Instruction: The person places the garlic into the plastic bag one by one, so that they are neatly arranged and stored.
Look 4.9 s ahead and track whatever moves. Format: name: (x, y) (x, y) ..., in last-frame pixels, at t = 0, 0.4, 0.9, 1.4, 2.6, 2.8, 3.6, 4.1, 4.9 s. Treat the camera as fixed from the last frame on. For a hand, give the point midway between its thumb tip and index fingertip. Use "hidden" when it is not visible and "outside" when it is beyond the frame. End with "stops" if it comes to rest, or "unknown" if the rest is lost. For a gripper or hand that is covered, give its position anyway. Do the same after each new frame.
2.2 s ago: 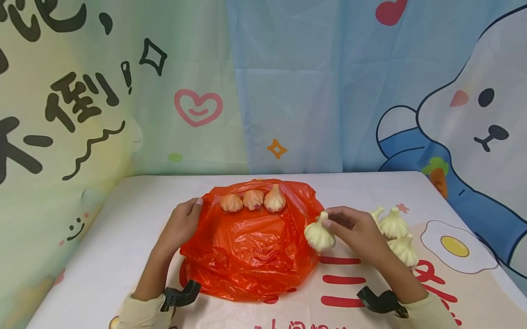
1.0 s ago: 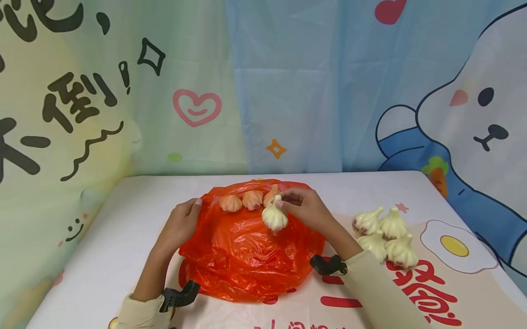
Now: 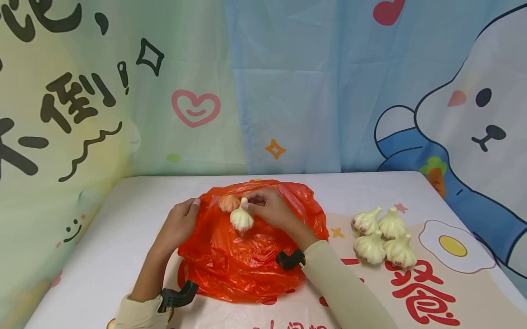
white garlic bulb: (241, 218) (233, 221) stops
right hand: (251, 202) (242, 205) (240, 206) (240, 208) (263, 204) (270, 209) (312, 223) (349, 220) (377, 225)

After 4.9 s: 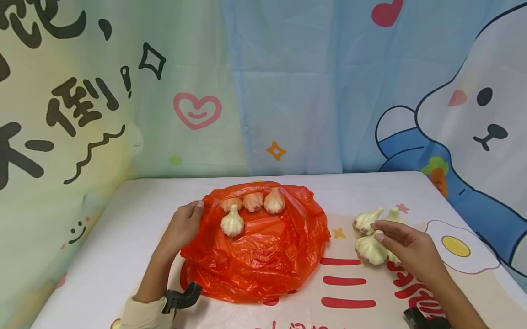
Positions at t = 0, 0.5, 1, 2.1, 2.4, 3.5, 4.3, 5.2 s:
white garlic bulb: (371, 249) (371, 250) (367, 251) (336, 236) (324, 231) (288, 219) (268, 216) (255, 219)
right hand: (378, 226) (372, 230) (370, 230) (344, 217) (334, 212) (297, 200) (274, 199) (262, 203)

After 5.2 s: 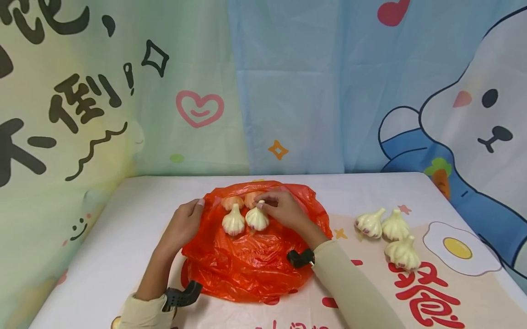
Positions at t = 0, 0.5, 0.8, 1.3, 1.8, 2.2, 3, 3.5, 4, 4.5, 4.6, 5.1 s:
right hand: (263, 202) (265, 203) (267, 200) (273, 201) (288, 212) (307, 221) (353, 228) (405, 226) (410, 234) (409, 236) (409, 235) (404, 234)

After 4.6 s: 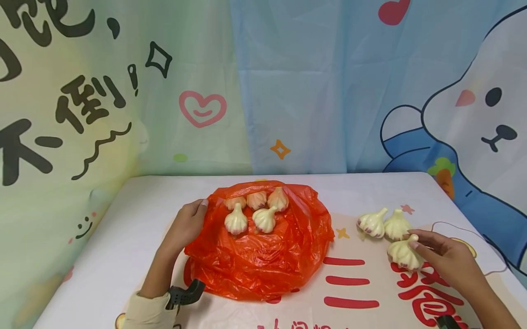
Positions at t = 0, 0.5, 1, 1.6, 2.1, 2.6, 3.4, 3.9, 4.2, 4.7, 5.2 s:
white garlic bulb: (405, 253) (398, 253) (380, 245) (364, 238) (341, 228) (322, 223) (299, 217) (287, 213) (285, 213) (276, 216) (273, 220)
right hand: (412, 235) (407, 233) (389, 226) (372, 218) (349, 210) (331, 205) (307, 200) (295, 196) (292, 196) (282, 198) (281, 203)

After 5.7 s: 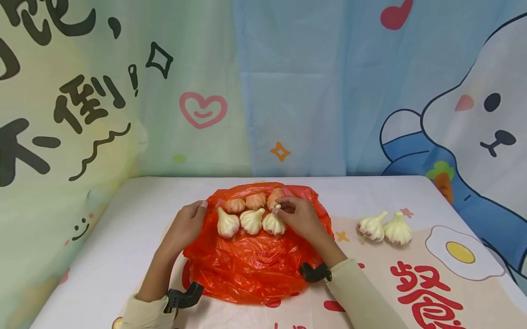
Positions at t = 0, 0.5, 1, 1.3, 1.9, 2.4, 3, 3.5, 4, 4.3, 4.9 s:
white garlic bulb: (399, 231) (399, 231) (399, 231) (399, 231) (399, 231) (399, 231) (399, 231) (399, 231) (397, 231) (397, 230) (402, 214)
right hand: (281, 205) (285, 203) (298, 205) (307, 205) (333, 206) (370, 200) (407, 202) (400, 210) (399, 217) (402, 216) (406, 203)

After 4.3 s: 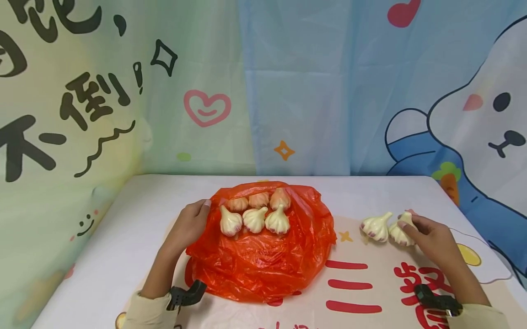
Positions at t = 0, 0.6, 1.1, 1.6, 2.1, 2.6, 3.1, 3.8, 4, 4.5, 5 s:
white garlic bulb: (402, 231) (407, 215) (392, 208) (355, 209) (325, 212) (299, 217) (273, 226) (252, 235) (251, 237) (248, 244) (247, 243)
right hand: (407, 217) (411, 203) (396, 196) (357, 195) (326, 201) (302, 206) (275, 215) (255, 226) (254, 229) (249, 236) (248, 232)

